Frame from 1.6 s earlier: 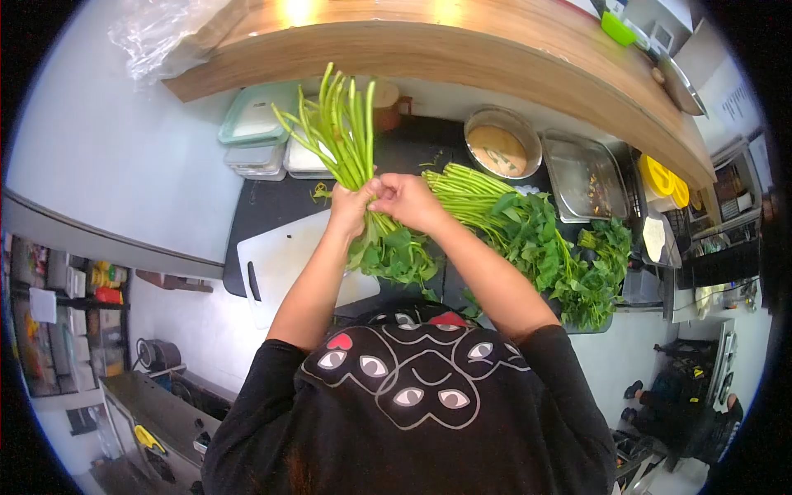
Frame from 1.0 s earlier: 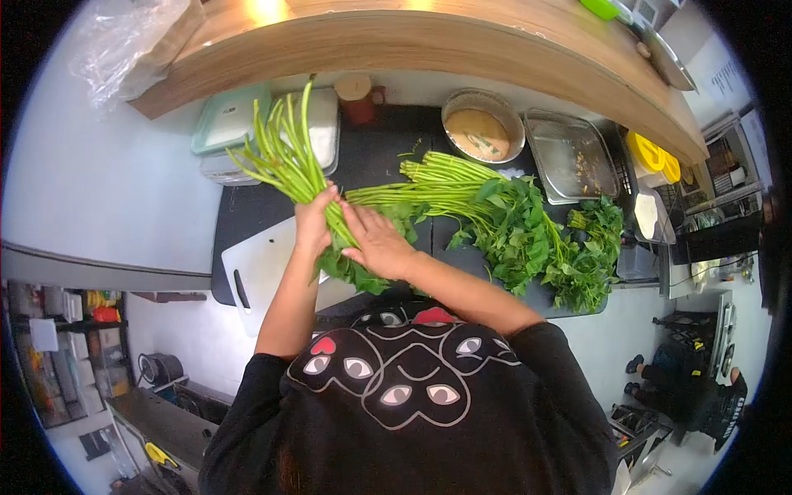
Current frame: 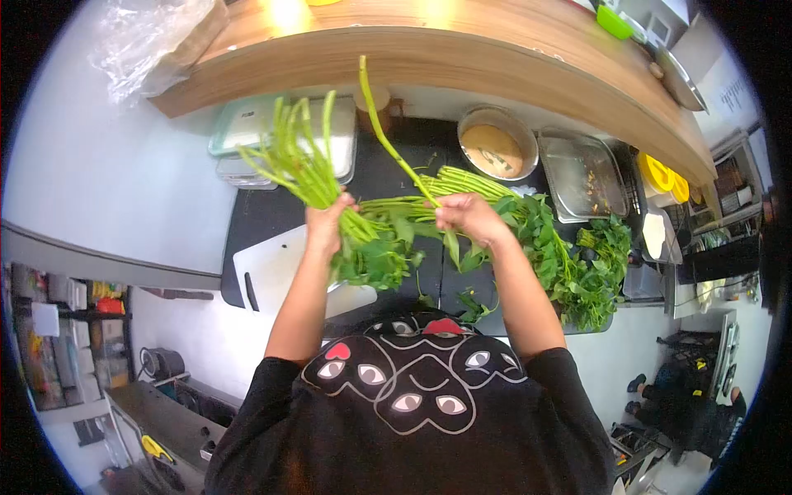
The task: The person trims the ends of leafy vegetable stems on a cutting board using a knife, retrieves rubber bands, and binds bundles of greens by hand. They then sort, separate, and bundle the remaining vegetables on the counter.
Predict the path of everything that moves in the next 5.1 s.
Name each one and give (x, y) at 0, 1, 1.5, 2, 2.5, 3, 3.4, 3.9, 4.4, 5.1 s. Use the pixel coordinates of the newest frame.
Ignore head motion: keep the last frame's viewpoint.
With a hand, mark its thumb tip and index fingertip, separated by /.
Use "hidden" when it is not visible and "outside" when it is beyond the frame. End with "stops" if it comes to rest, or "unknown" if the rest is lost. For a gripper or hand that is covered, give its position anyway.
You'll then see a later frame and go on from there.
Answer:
bunch of long-stemmed leafy greens: (334, 208) (349, 213) (309, 220) (290, 221) (328, 209) (353, 204) (358, 209) (296, 214) (290, 213) (363, 212)
single leafy green stem: hidden hidden hidden (434, 234) (407, 188) hidden hidden hidden hidden hidden
pair of leafy green stems: hidden hidden hidden hidden hidden hidden hidden hidden (476, 165) (423, 162)
left hand: (349, 196)/(342, 189) (367, 210)/(363, 197) (322, 215)/(322, 205) (297, 207)/(297, 203) (334, 192)/(338, 190) (365, 192)/(364, 184) (379, 203)/(371, 190) (307, 209)/(303, 200) (303, 206)/(297, 196) (381, 209)/(376, 193)
right hand: (437, 213)/(430, 206) (387, 190)/(386, 188) (452, 223)/(451, 223) (450, 242)/(450, 236) (418, 218)/(414, 208) (388, 228)/(380, 206) (393, 242)/(381, 209) (477, 217)/(477, 200) (483, 176)/(485, 171) (419, 170)/(413, 165)

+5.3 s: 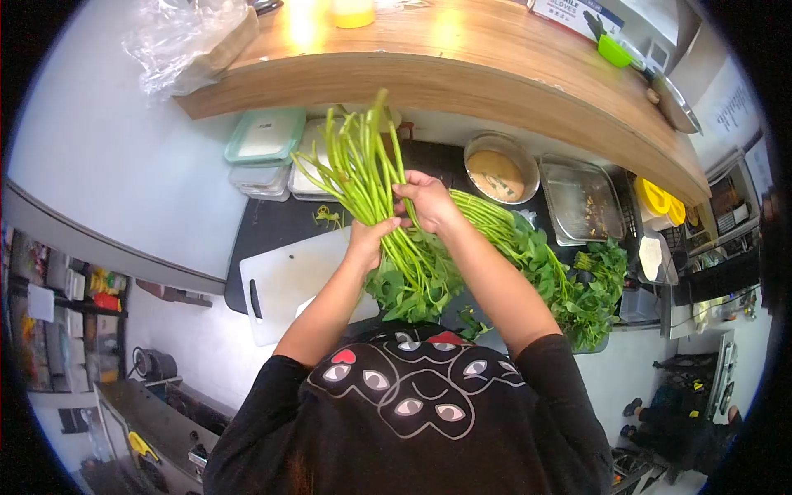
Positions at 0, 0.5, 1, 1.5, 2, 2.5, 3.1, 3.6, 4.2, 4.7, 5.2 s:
bunch of long-stemmed leafy greens: (380, 223) (379, 219) (373, 218) (374, 221) (370, 236) (330, 231) (384, 224) (381, 222) (367, 228) (341, 241) (291, 249)
single leafy green stem: hidden hidden hidden hidden hidden (494, 206) (402, 209) hidden hidden hidden hidden
left hand: (399, 221)/(394, 201) (398, 218)/(392, 196) (388, 214)/(383, 198) (391, 216)/(386, 203) (388, 241)/(383, 222) (346, 226)/(339, 212) (401, 221)/(397, 206) (397, 217)/(390, 204) (377, 222)/(373, 211) (356, 236)/(349, 228) (300, 241)/(294, 234)
right hand: (393, 189)/(389, 185) (397, 183)/(395, 170) (412, 207)/(408, 187) (397, 223)/(390, 211) (444, 254)/(447, 251) (498, 227)/(496, 215) (403, 230)/(405, 203) (402, 229)/(396, 203) (398, 239)/(392, 218) (387, 258)/(379, 242) (487, 234)/(485, 225)

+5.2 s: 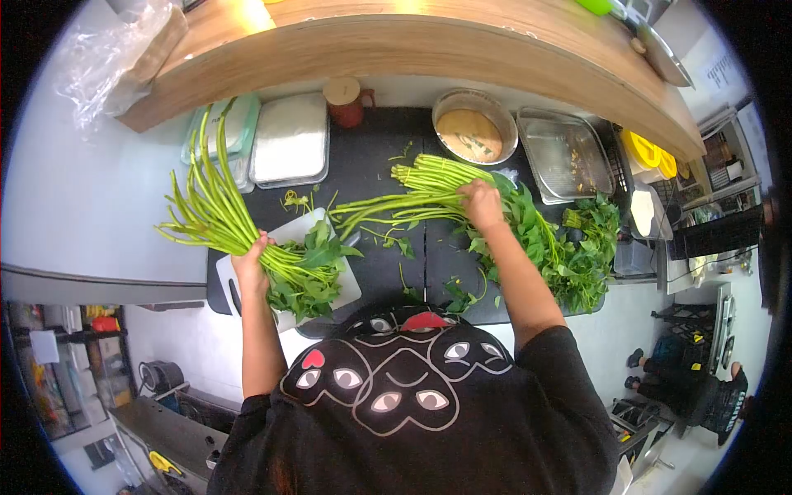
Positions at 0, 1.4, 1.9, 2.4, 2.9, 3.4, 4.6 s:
bunch of long-stemmed leafy greens: (256, 247) (347, 216) (335, 230) (329, 225) (315, 223) (310, 222) (383, 202)
single leafy green stem: hidden hidden hidden (390, 209) (428, 188) (491, 159) hidden
left hand: (264, 237)/(257, 231) (368, 209)/(354, 195) (353, 227)/(343, 214) (346, 219)/(338, 209) (331, 213)/(318, 203) (323, 213)/(311, 203) (390, 204)/(380, 192)
right hand: (465, 200)/(462, 191) (369, 227)/(371, 209) (397, 226)/(401, 230) (395, 217)/(414, 211) (418, 189)/(412, 193) (487, 165)/(482, 155) (404, 203)/(398, 196)

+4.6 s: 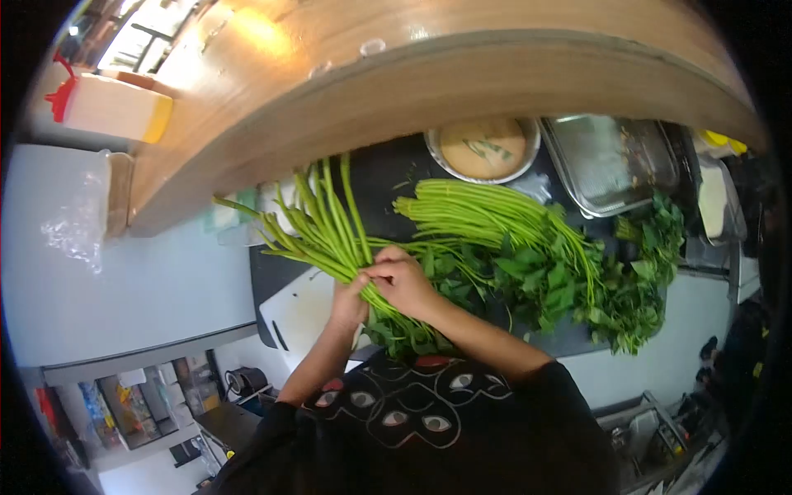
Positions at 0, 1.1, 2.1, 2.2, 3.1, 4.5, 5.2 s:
bunch of long-stemmed leafy greens: (358, 275) (282, 345) (318, 322) (315, 323) (315, 319) (288, 331) (287, 328)
left hand: (368, 273)/(364, 253) (286, 337)/(281, 332) (325, 317)/(312, 298) (325, 320)/(314, 298) (326, 317)/(326, 295) (289, 324)/(286, 315) (288, 324)/(287, 314)
right hand: (376, 276)/(368, 270) (442, 256)/(435, 242) (349, 333)/(341, 307) (348, 336)/(337, 311) (341, 337)/(326, 320) (458, 246)/(454, 239) (453, 252)/(449, 240)

